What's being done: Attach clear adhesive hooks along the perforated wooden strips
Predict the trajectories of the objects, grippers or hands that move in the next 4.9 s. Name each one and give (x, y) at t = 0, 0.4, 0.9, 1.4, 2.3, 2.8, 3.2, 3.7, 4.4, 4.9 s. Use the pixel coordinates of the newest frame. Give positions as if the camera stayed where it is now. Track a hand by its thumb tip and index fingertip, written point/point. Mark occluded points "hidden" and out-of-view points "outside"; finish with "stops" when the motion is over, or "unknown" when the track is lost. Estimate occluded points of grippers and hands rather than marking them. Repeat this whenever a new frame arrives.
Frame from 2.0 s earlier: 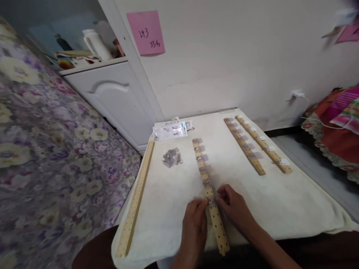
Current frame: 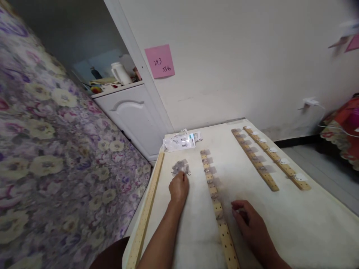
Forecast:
clear adhesive hook: (184, 172) (184, 179) (225, 227) (230, 240) (230, 247) (229, 243) (230, 242) (230, 242) (230, 244) (230, 246)
left hand: (185, 177)/(186, 176) (182, 185)/(183, 191) (217, 228)/(217, 249) (229, 246)/(231, 258) (226, 250)/(225, 241) (226, 249)/(224, 236) (226, 250)/(226, 241) (227, 252)/(226, 242) (225, 251)/(226, 244) (225, 253)/(227, 246)
right hand: (235, 211)/(233, 207) (237, 212)/(235, 207) (238, 227)/(235, 223) (237, 240)/(243, 246) (239, 244)/(240, 250) (239, 238)/(237, 238) stops

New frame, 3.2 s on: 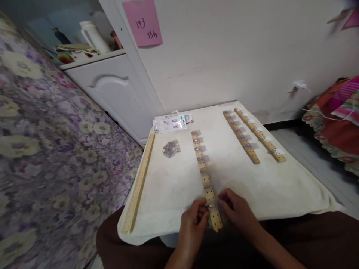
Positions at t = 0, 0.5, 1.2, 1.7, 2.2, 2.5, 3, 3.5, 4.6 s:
left hand: (209, 212)/(209, 205) (209, 213)/(209, 206) (208, 213)/(209, 208) (208, 214)/(210, 208) (208, 214)/(209, 209) (208, 213)/(209, 209) (202, 230)/(212, 216) (204, 228)/(214, 214) (203, 226)/(214, 216)

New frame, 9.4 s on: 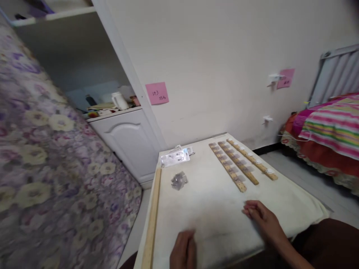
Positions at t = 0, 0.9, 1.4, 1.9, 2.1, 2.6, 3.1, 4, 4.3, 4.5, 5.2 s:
pale perforated wooden strip: (154, 216) (153, 211) (214, 202) (209, 217) (209, 223) (191, 220) (179, 209) (176, 204) stops
clear adhesive hook: hidden hidden hidden hidden hidden hidden hidden (177, 187) (177, 186) (177, 187) (171, 197)
left hand: (187, 241)/(190, 234) (152, 248)/(150, 250) unknown
right hand: (248, 208)/(247, 204) (248, 213)/(246, 209) (217, 234)/(212, 221) (239, 257)/(226, 229) (245, 263)/(230, 236) unknown

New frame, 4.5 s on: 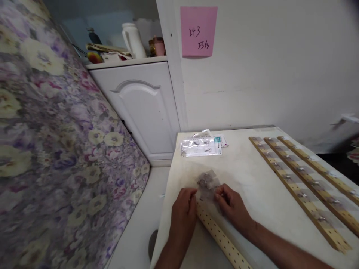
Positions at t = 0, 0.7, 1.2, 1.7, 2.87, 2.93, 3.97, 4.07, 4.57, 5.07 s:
pale perforated wooden strip: (227, 247) (227, 247) (227, 247) (227, 247) (227, 247) (227, 247) (227, 247) (227, 247) (227, 247) (231, 260)
clear adhesive hook: (210, 195) (191, 210) (192, 207) (193, 207) (193, 207) (193, 207) (191, 210) (191, 212) (191, 214) (178, 221)
left hand: (195, 197)/(200, 193) (196, 217)/(197, 207) (197, 215)/(196, 207) (197, 215)/(196, 206) (199, 244)/(199, 220) (200, 244)/(200, 220) (203, 245)/(202, 220) (203, 244)/(202, 221) (204, 246)/(201, 220) (200, 247)/(196, 222)
right hand: (215, 195)/(218, 200) (207, 203)/(205, 202) (207, 205)/(204, 200) (206, 204)/(204, 198) (207, 205)/(204, 199) (207, 205)/(204, 199) (204, 208)/(203, 200) (204, 208)/(203, 200) (208, 205)/(206, 197) (225, 239)/(228, 236)

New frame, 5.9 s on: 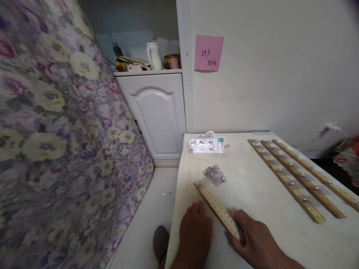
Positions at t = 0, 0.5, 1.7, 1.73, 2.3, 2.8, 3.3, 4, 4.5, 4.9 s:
pale perforated wooden strip: (231, 227) (225, 224) (224, 221) stops
clear adhesive hook: (222, 179) (222, 179) (222, 179) (222, 179) (214, 198) (213, 196) (204, 192) stops
left hand: (206, 219)/(203, 203) (204, 219)/(203, 203) (209, 208)/(212, 205) (210, 209)/(213, 204) (214, 206)/(217, 202) (211, 207)/(212, 206) (202, 200)/(201, 195) (202, 212)/(202, 201) (202, 213)/(201, 200) (200, 216)/(202, 201)
right hand: (235, 235)/(235, 230) (222, 225)/(227, 220) (226, 182)/(227, 186) (226, 182)/(228, 187) (216, 203)/(217, 207) (216, 195)/(216, 191) (210, 192)/(210, 188) stops

